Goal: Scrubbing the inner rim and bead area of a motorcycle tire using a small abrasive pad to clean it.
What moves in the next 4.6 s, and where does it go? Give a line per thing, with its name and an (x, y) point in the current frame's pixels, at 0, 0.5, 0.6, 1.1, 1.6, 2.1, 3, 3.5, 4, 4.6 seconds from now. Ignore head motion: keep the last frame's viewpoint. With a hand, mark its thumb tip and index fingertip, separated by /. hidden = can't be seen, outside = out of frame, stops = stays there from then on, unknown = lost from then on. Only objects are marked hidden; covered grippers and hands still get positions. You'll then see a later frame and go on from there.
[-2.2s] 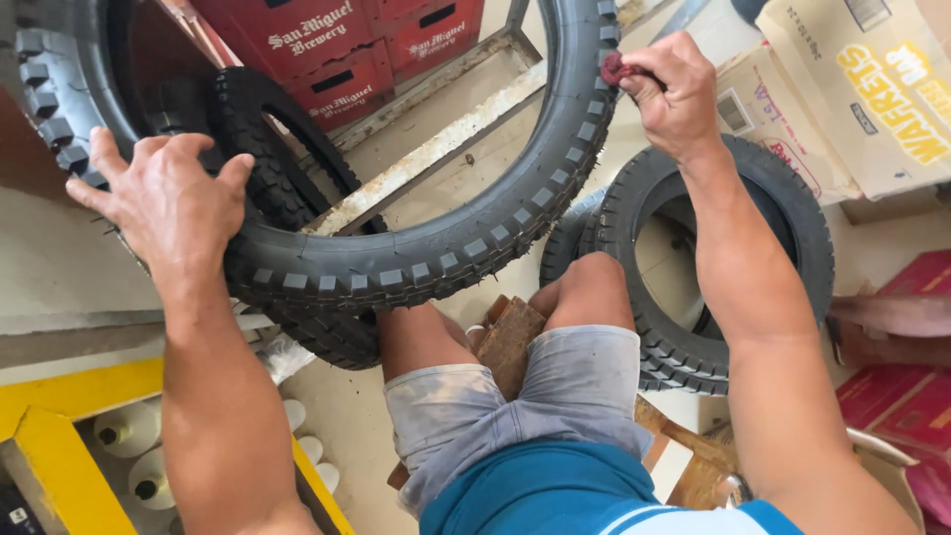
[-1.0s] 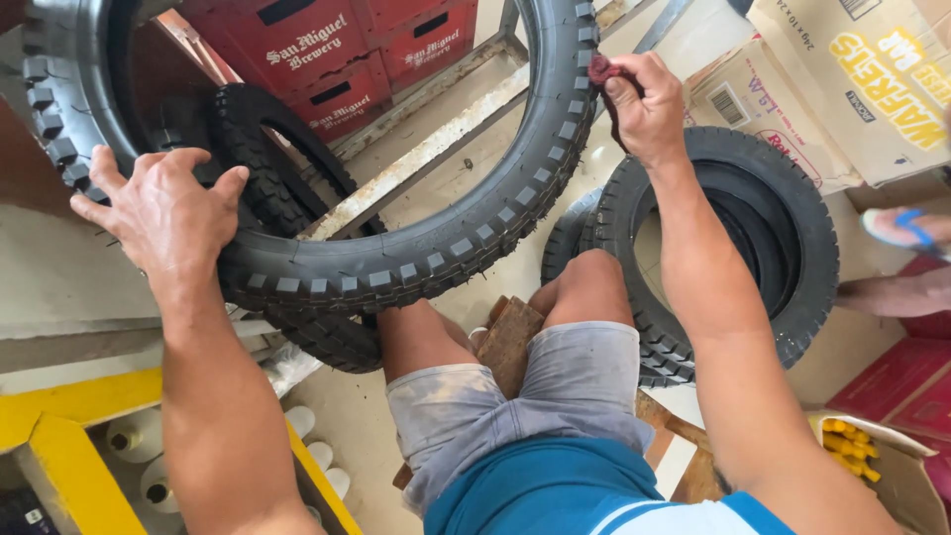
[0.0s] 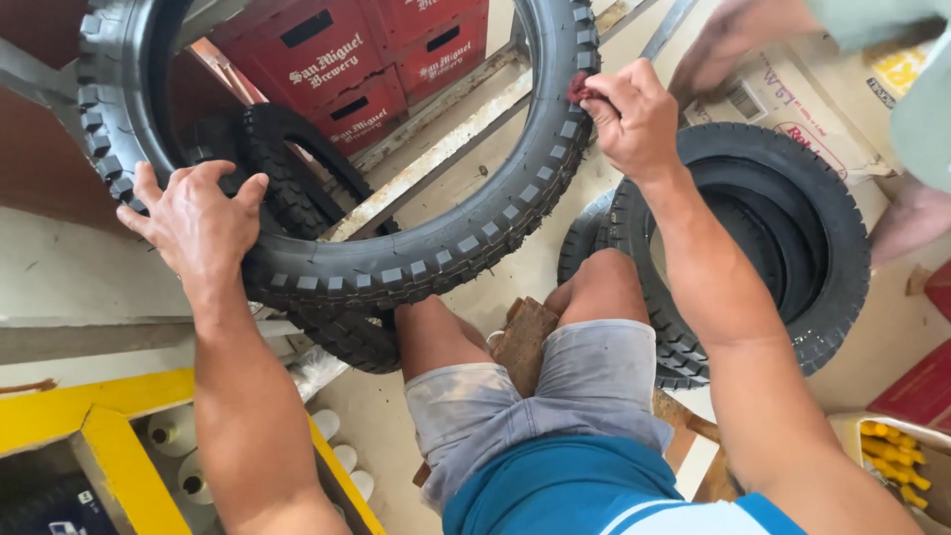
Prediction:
small dark red scrubbing pad: (581, 89) (589, 96) (599, 109) (620, 94) (574, 33) outside (579, 65) (579, 64) (552, 153) (565, 53)
left hand: (261, 181)/(230, 175) (257, 178)/(226, 170) (258, 179)/(226, 171) (259, 180)/(227, 172) (258, 179)/(226, 170) (256, 181)/(222, 168) (252, 180)/(199, 160) (258, 182)/(218, 171) (257, 182)/(225, 172) (258, 180)/(228, 172)
right hand: (585, 100)/(587, 81) (592, 107)/(600, 91) (601, 117)/(608, 106) (625, 97)/(629, 88) (570, 30)/(577, 29) outside (575, 72)/(587, 55) (575, 72)/(587, 59) (543, 156)/(551, 141) (555, 44)/(569, 46)

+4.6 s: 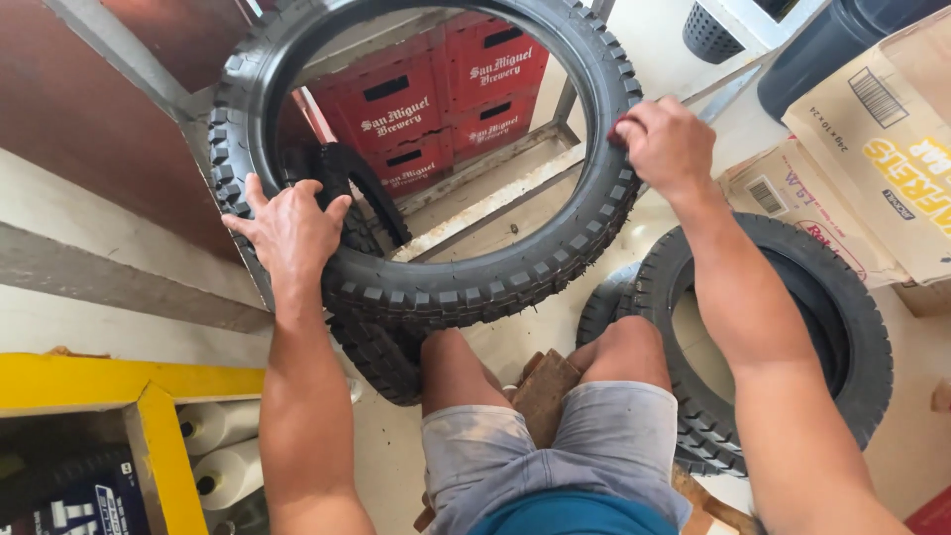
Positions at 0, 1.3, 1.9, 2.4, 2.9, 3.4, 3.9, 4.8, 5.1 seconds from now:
black knobby motorcycle tire: (428, 141) (463, 141) (467, 139) (454, 121) (460, 128) (463, 151) (468, 146) (454, 150) (444, 139)
small dark red scrubbing pad: (620, 131) (593, 139) (594, 147) (582, 141) (582, 145) (591, 147) (584, 157) (518, 236) (475, 281)
left hand: (343, 201)/(318, 191) (374, 231)/(357, 224) (370, 224)/(357, 223) (360, 216)/(349, 213) (397, 220)/(372, 223) (389, 230)/(367, 235) (389, 230)/(369, 231) (379, 227)/(365, 233) (377, 226)/(364, 228)
right hand: (613, 123)/(623, 126) (588, 150)/(600, 129) (591, 159)/(594, 135) (579, 147)/(579, 130) (578, 157)/(589, 138) (580, 153)/(592, 136) (577, 174)/(576, 159) (514, 243)/(529, 236) (480, 292)/(486, 272)

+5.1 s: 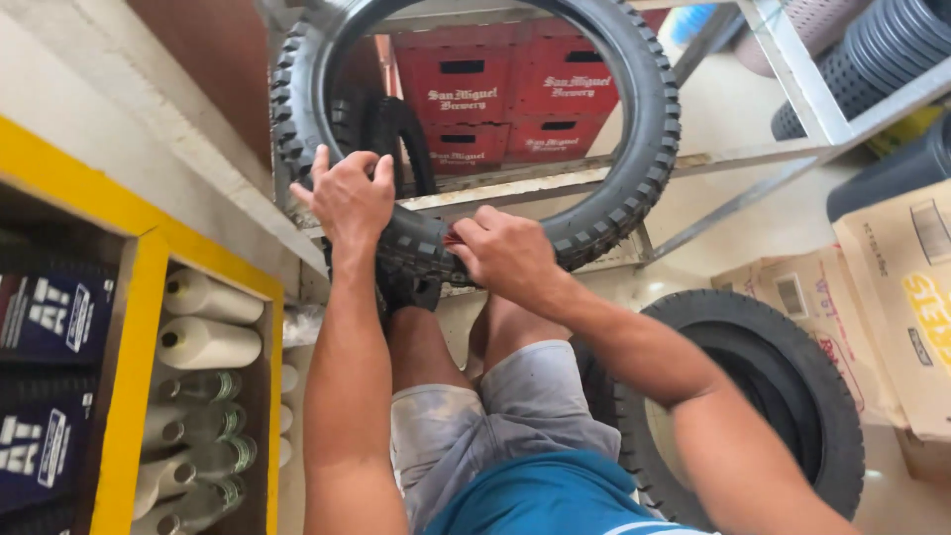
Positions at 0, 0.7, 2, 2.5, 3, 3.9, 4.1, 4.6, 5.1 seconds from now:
black knobby motorcycle tire: (475, 107) (467, 108) (424, 58) (428, 56) (484, 108) (524, 117) (515, 122) stops
small dark red scrubbing pad: (453, 236) (640, 88) hidden (276, 11) (332, 183) (621, 186) (624, 187) (687, 73) (685, 96)
left hand: (390, 161)/(379, 161) (391, 162)/(379, 162) (369, 140)/(364, 140) (367, 132)/(348, 124) (334, 168)/(295, 150) (378, 138)/(351, 122) (370, 118)/(312, 89) (369, 137)/(316, 96) (358, 121)/(296, 97)
right hand: (454, 248)/(466, 233) (627, 86)/(644, 87) unknown

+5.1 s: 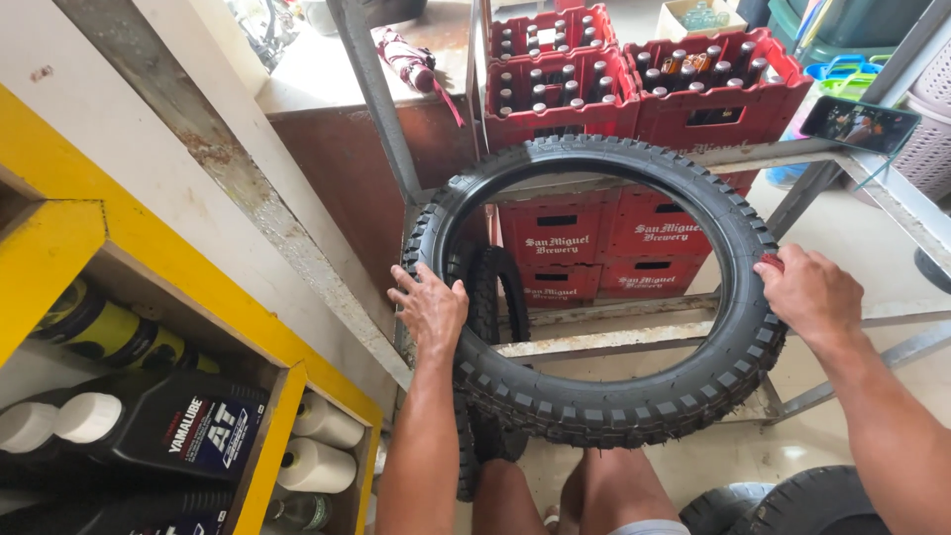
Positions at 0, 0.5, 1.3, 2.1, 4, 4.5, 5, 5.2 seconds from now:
black knobby motorcycle tire: (594, 285) (589, 284) (589, 285) (588, 285) hidden (560, 265) (577, 269) (582, 270)
small dark red scrubbing pad: (770, 263) (775, 298) (763, 308) (764, 307) (765, 289) (780, 232) (745, 223) (726, 191)
right hand: (761, 262)/(785, 273) (758, 298)/(779, 301) (752, 310)/(775, 304) (751, 310)/(780, 307) (759, 297)/(770, 287) (770, 240)/(782, 231) (742, 225)/(774, 222) (722, 194)/(752, 188)

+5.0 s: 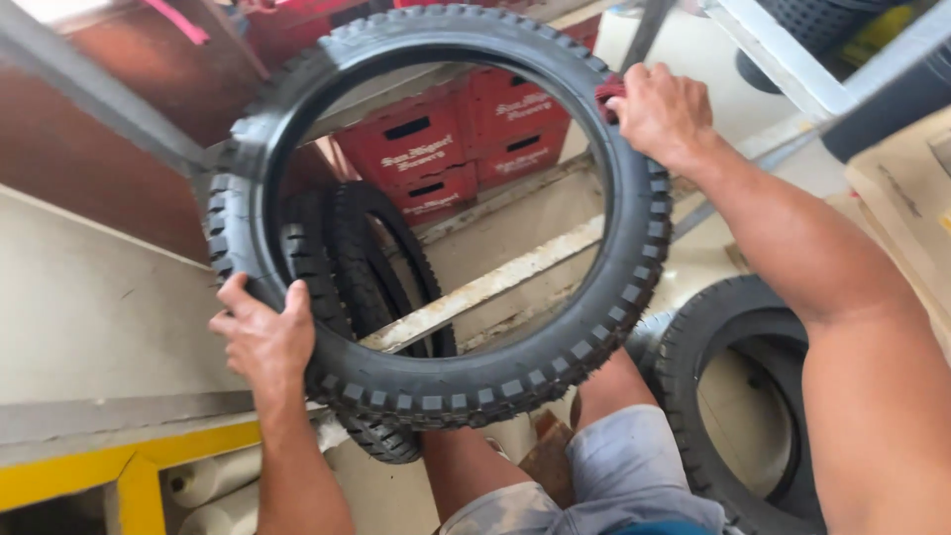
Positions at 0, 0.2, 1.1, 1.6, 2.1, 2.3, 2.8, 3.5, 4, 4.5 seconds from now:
black knobby motorcycle tire: (438, 213) (444, 215) (416, 216) (418, 225) (459, 232) (467, 229) (459, 225) (474, 282) (446, 274) (458, 268)
small dark red scrubbing pad: (609, 97) (580, 55) (345, 131) (195, 180) (286, 330) (303, 397) (530, 428) (671, 216) (681, 338) (594, 419)
left hand: (295, 286)/(240, 282) (290, 289)/(239, 285) (279, 287)/(228, 283) (248, 285)/(200, 287) (205, 307)/(214, 304) (215, 314)/(217, 303) (327, 368)/(272, 354) (512, 457)/(480, 439) (503, 460)/(472, 395) (479, 469)/(435, 390)
right hand: (606, 100)/(638, 87) (577, 62)/(607, 45) (353, 22)/(363, 27) (204, 198)/(207, 184) (283, 351)/(280, 340) (323, 415)/(319, 397) (553, 445)/(539, 432) (675, 227)/(676, 207) (683, 316)/(675, 295) (638, 380)/(572, 371)

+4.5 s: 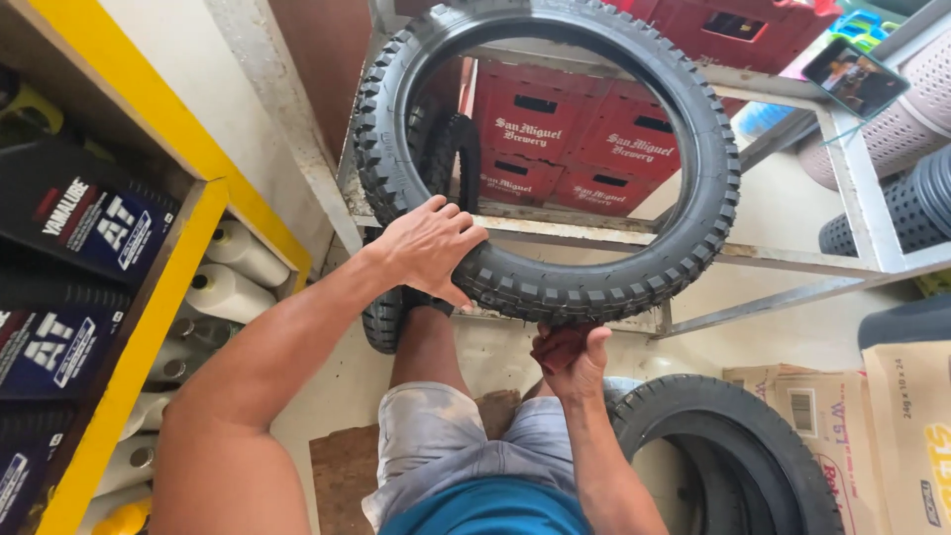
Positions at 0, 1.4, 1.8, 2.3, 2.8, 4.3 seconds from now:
black knobby motorcycle tire: (547, 155) (584, 149) (593, 147) (599, 153) (586, 148) (576, 145)
small dark red scrubbing pad: (562, 346) (607, 342) (601, 330) (621, 331) (686, 294) (718, 205)
left hand: (467, 312)/(471, 241) (500, 196)/(473, 192) (484, 188)/(449, 185) (500, 176)/(454, 181) (530, 215)/(480, 238) (473, 132)/(446, 111)
right hand: (612, 331)/(566, 306) (670, 312)/(630, 315) (647, 281)/(633, 292) (667, 286)/(661, 291) (707, 250)/(722, 253) (701, 215)/(725, 217)

